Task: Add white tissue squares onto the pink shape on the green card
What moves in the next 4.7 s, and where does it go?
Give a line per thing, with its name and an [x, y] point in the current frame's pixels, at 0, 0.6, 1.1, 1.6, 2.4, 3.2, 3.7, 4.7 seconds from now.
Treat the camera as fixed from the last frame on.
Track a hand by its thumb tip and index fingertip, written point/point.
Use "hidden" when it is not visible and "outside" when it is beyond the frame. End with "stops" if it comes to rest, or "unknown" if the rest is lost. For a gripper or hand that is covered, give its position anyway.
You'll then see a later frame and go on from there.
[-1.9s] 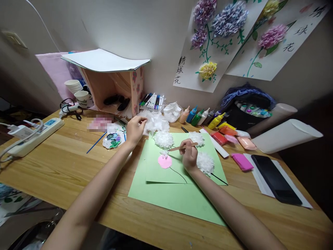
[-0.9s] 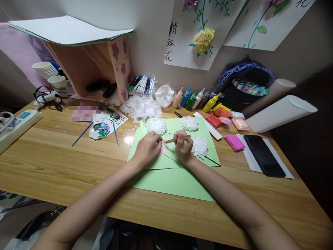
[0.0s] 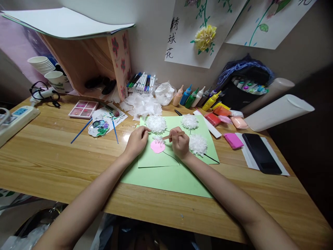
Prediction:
wooden craft tool: [174, 135] [177, 134] [174, 134] [172, 134] [172, 132] [170, 143] [171, 138] [176, 138]
right hand: [174, 131]/[170, 140] [180, 128]/[173, 138] [176, 129]/[171, 139] [174, 129]/[169, 139] [174, 127]/[169, 136] [169, 141]/[166, 145] [170, 133]/[166, 140] [185, 122]/[178, 133]

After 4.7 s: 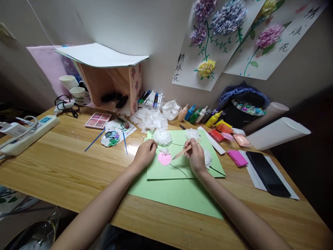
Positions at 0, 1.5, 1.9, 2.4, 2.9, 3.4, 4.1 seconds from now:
wooden craft tool: [183, 151] [183, 155] [176, 159] [172, 158] [175, 153] stops
left hand: [154, 144]/[157, 147] [159, 154]/[158, 155] [159, 151]/[158, 153] stops
right hand: [192, 138]/[185, 147] [189, 147]/[182, 155] [174, 159]/[169, 158] [170, 158]/[167, 159] [177, 149]/[172, 154] stops

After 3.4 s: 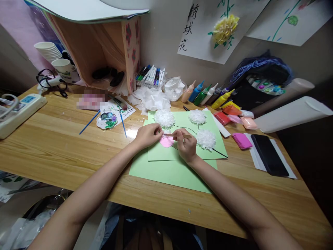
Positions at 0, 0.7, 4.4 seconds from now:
left hand: [162, 132]/[160, 134] [162, 132]/[160, 135] [149, 93]/[150, 96]

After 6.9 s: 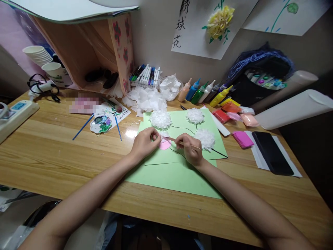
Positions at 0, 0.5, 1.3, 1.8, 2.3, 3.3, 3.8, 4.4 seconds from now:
wooden craft tool: [181, 144] [181, 142] [180, 137] [180, 134] [179, 135] [190, 131] [183, 135] [184, 137]
left hand: [160, 136]/[158, 138] [158, 133]/[156, 138] [156, 133]/[155, 138] [156, 133]/[155, 138] [157, 134]/[155, 139] [156, 134]/[154, 139] [142, 110]/[141, 108] [134, 104]/[134, 106]
right hand: [183, 137]/[175, 145] [179, 135]/[174, 145] [180, 126]/[175, 139] [178, 123]/[174, 136] [177, 125]/[173, 137] [192, 118]/[184, 132] [188, 125]/[180, 137] [190, 125]/[181, 138]

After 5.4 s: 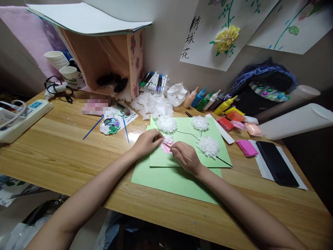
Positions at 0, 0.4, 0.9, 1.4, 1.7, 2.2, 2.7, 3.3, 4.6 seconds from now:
wooden craft tool: [177, 152] [179, 154] [177, 152] [180, 154] [177, 156] [178, 147] [179, 142] [178, 132] [191, 146]
left hand: [163, 139]/[163, 141] [163, 139]/[163, 140] [162, 142]/[163, 144] [165, 138]/[165, 139] [165, 138]/[165, 139] [165, 136]/[164, 139] [164, 137]/[164, 139] [164, 137]/[164, 139] [141, 114]/[144, 112]
right hand: [174, 149]/[171, 154] [176, 149]/[172, 155] [173, 148]/[170, 153] [176, 149]/[172, 154] [171, 151]/[171, 156] [174, 140]/[173, 149] [176, 133]/[175, 145] [176, 122]/[173, 135] [196, 134]/[187, 147]

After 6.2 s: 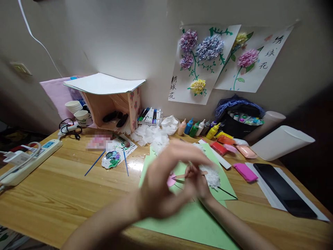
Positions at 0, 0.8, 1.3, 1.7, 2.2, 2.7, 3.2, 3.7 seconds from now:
wooden craft tool: [190, 175] [205, 172] [206, 174] [208, 181] [210, 182] [208, 184] [207, 183] [217, 182]
green card with flowers: [190, 172] [190, 172] [190, 172] [190, 172] [204, 172] stops
white tissue square: hidden hidden hidden hidden hidden [159, 149] [155, 142] [196, 179]
left hand: [159, 172]/[165, 164] [146, 133]/[149, 131] [155, 141]/[156, 143] [166, 152]/[166, 150] [166, 150]/[168, 148] [161, 150]/[160, 146] [157, 141]/[158, 139] [191, 172]/[194, 174]
right hand: [194, 163]/[187, 176] [211, 160]/[202, 173] [212, 163]/[202, 175] [210, 171]/[201, 181] [213, 173]/[203, 182] [211, 175]/[202, 186] [209, 173]/[200, 182] [221, 174]/[210, 180]

